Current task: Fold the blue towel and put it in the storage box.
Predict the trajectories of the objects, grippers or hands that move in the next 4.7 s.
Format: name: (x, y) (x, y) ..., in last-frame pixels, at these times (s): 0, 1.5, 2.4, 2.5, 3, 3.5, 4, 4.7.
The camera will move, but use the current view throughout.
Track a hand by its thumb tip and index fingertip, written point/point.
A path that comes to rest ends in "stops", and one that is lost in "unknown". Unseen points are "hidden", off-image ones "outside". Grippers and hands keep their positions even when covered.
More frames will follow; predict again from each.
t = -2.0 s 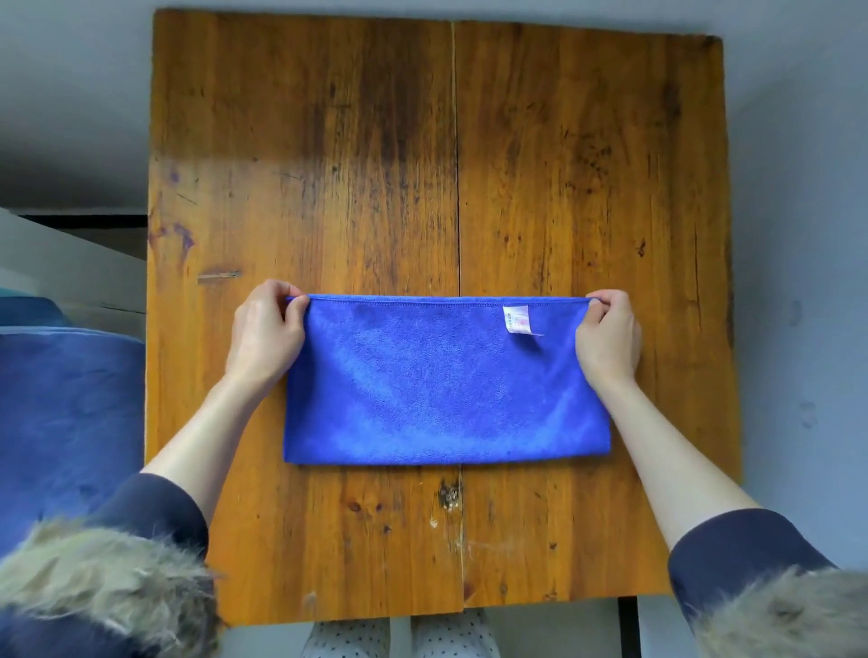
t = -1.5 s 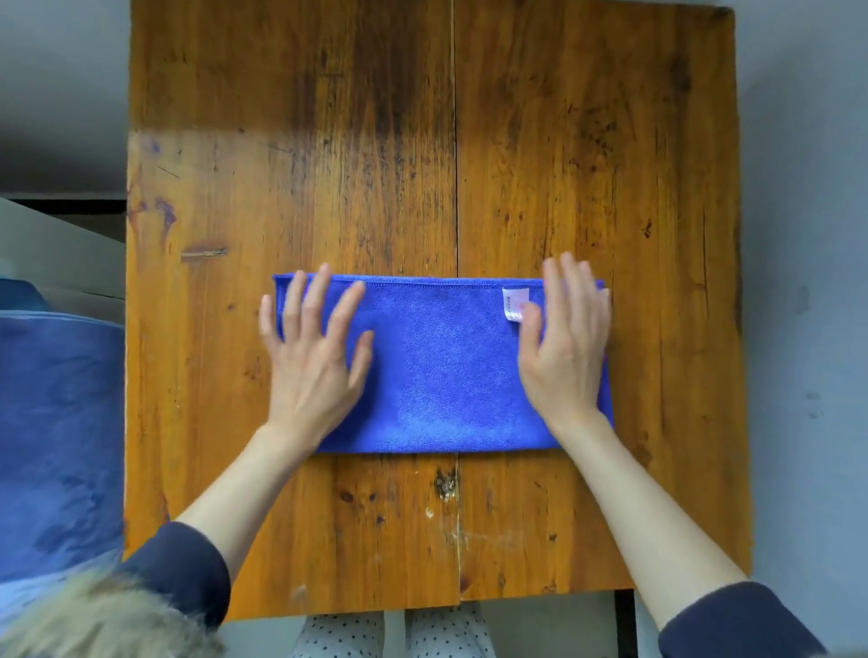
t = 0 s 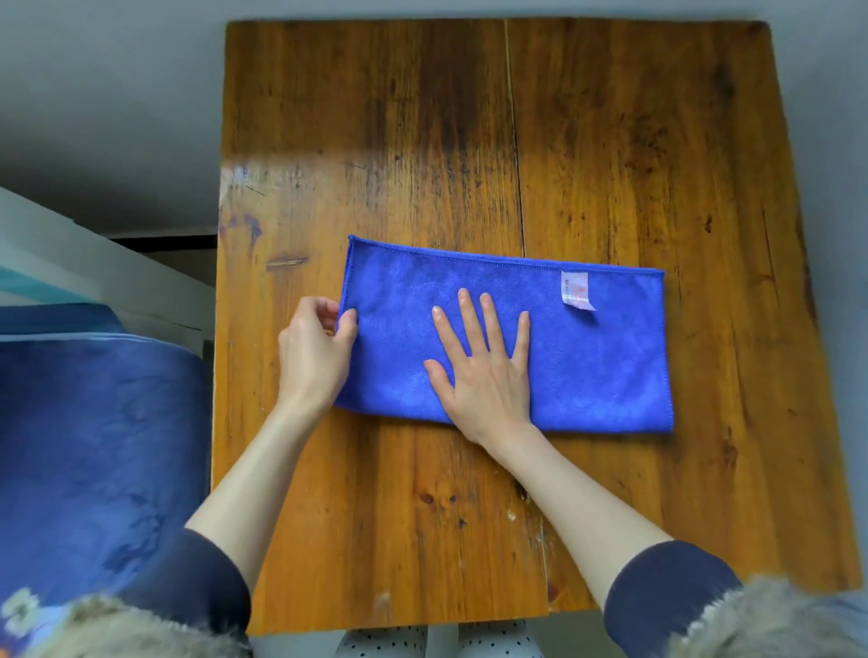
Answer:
blue towel: (505, 342) (581, 331) (585, 334) (580, 334) (582, 335) (579, 336) (583, 335) (572, 337)
left hand: (349, 307)/(335, 306) (643, 330)/(641, 292) (588, 358)/(582, 315) (592, 369)/(579, 319) (578, 315)/(576, 276) (579, 315)/(572, 266) (557, 349)/(548, 305) (523, 347)/(495, 299)
right hand: (432, 361)/(442, 312) (647, 414)/(633, 392) (643, 379)/(647, 377) (649, 372)/(650, 374) (602, 318)/(617, 273) (605, 316)/(620, 269) (630, 349)/(632, 314) (631, 335)/(624, 339)

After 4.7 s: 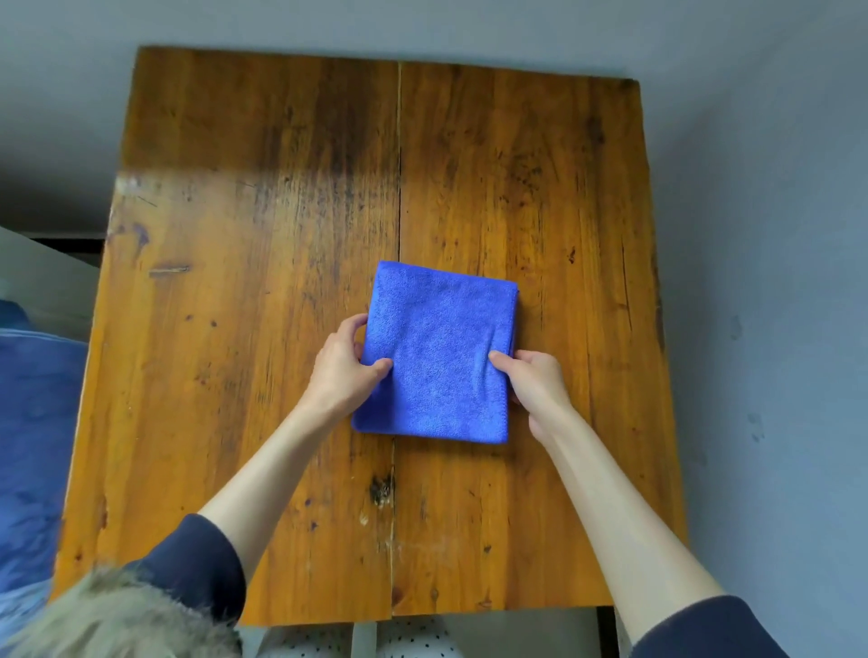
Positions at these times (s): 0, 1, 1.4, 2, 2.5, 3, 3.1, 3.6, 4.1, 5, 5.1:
blue towel: (438, 353) outside hidden hidden outside outside outside outside outside stops
left hand: (388, 360)/(370, 314) outside unknown
right hand: (493, 353)/(487, 356) outside unknown

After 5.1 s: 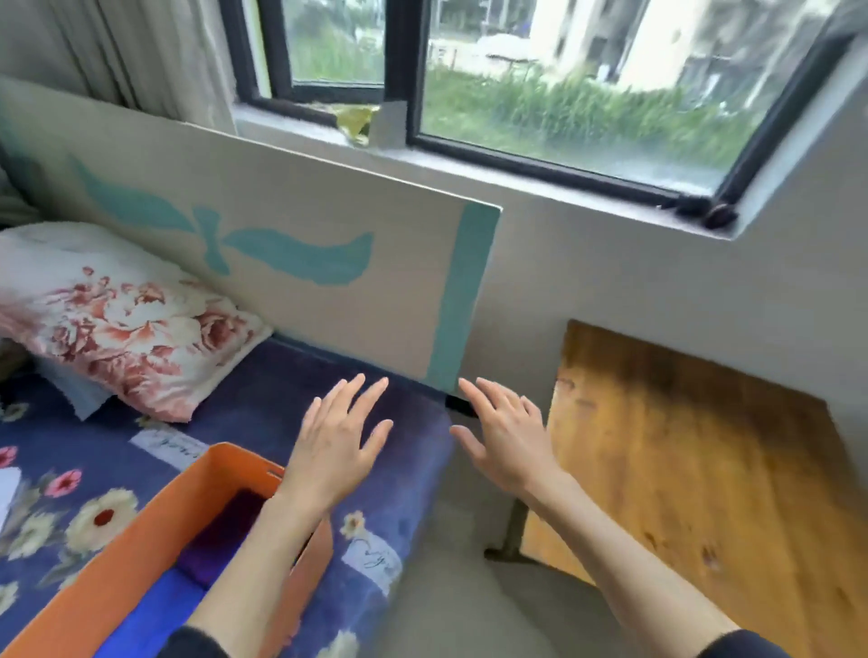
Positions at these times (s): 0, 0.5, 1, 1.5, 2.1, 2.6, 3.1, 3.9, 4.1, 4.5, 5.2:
left hand: (386, 420)/(380, 373) (808, 614)/(822, 554) outside unknown
right hand: (452, 420)/(461, 372) outside unknown

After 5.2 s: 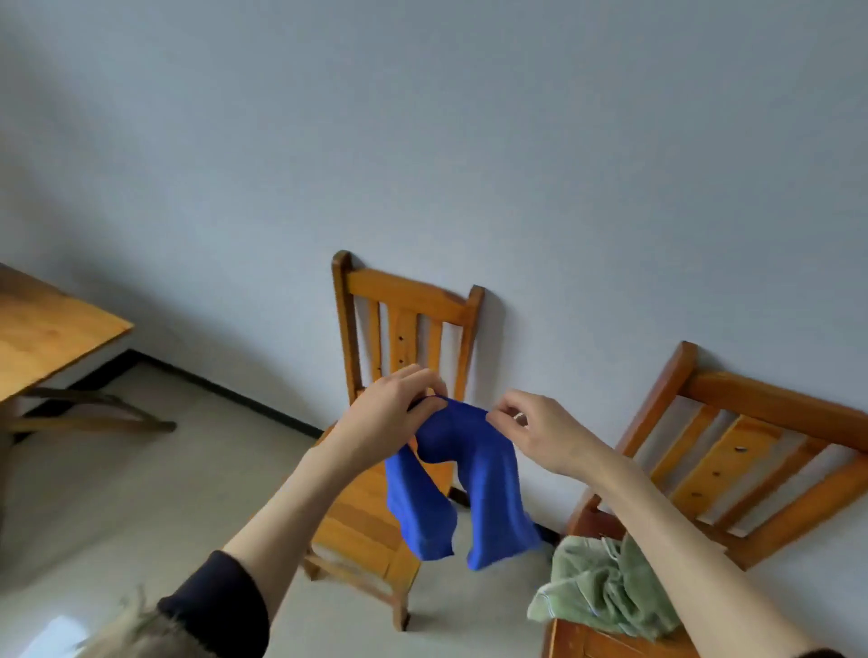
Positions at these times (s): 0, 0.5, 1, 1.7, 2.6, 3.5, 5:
blue towel: (464, 468) (23, 559) outside outside outside outside outside
left hand: (441, 395)/(447, 400) outside outside outside outside outside outside
right hand: (486, 412)/(494, 430) (52, 383)/(69, 398) outside outside outside outside outside

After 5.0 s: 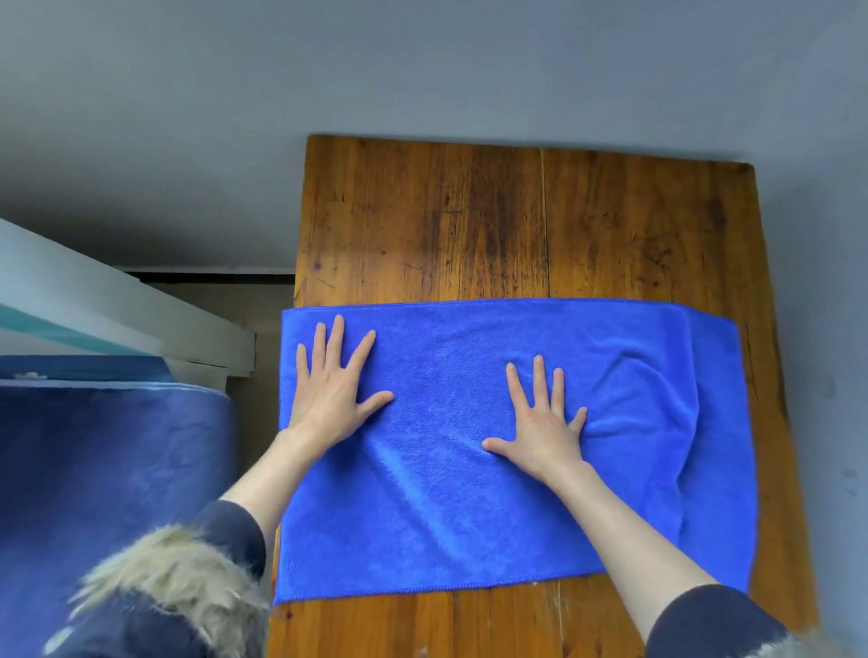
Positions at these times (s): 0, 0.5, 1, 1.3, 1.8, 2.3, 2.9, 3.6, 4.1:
blue towel: (515, 445) (518, 440) (519, 441) (518, 439) (519, 445) (514, 448) (515, 446) (562, 462) (549, 450)
left hand: (389, 388)/(366, 327) (418, 434)/(401, 362) (407, 510)/(369, 424) (420, 545)/(377, 456) (404, 571)/(348, 495) (446, 553)/(408, 474) (621, 528)/(634, 461) (671, 505)/(668, 476) (725, 518)/(704, 497)
right hand: (480, 442)/(512, 363) (476, 467)/(509, 388) (468, 506)/(507, 425) (485, 539)/(515, 456) (484, 566)/(514, 482) (550, 523)/(573, 479) (729, 517)/(746, 524) (785, 509)/(780, 504) (789, 475)/(767, 476)

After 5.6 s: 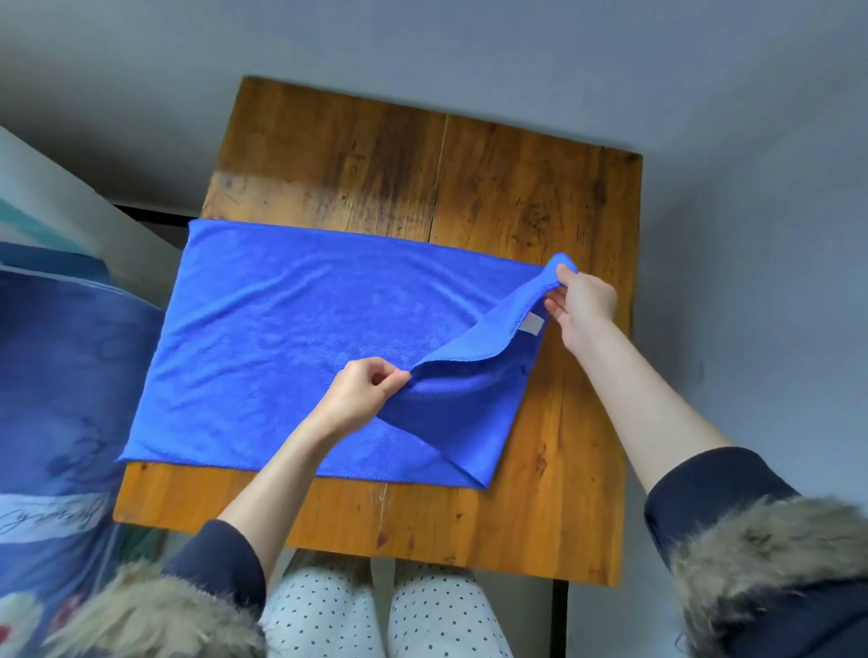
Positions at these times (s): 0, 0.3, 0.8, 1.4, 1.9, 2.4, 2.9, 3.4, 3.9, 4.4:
blue towel: (359, 353) (313, 352) (254, 358) (294, 350) (363, 376) (412, 425) (418, 427) (416, 423) (420, 415) (422, 416)
left hand: (406, 371)/(402, 390) (320, 366)/(319, 384) (130, 395)/(139, 400) (188, 407)/(163, 376) (269, 355)/(258, 314) (351, 326)/(366, 295) (330, 312)/(321, 304) (302, 299)/(305, 303) (315, 271)/(311, 276) (323, 284)/(316, 279)
right hand: (558, 269)/(558, 271) (425, 227)/(424, 230) (205, 213)/(206, 212) (335, 311)/(337, 276) (444, 375)/(451, 344) (494, 441)/(499, 457) (515, 323)/(520, 306) (555, 316)/(548, 316) (531, 288)/(527, 288) (515, 292)/(516, 291)

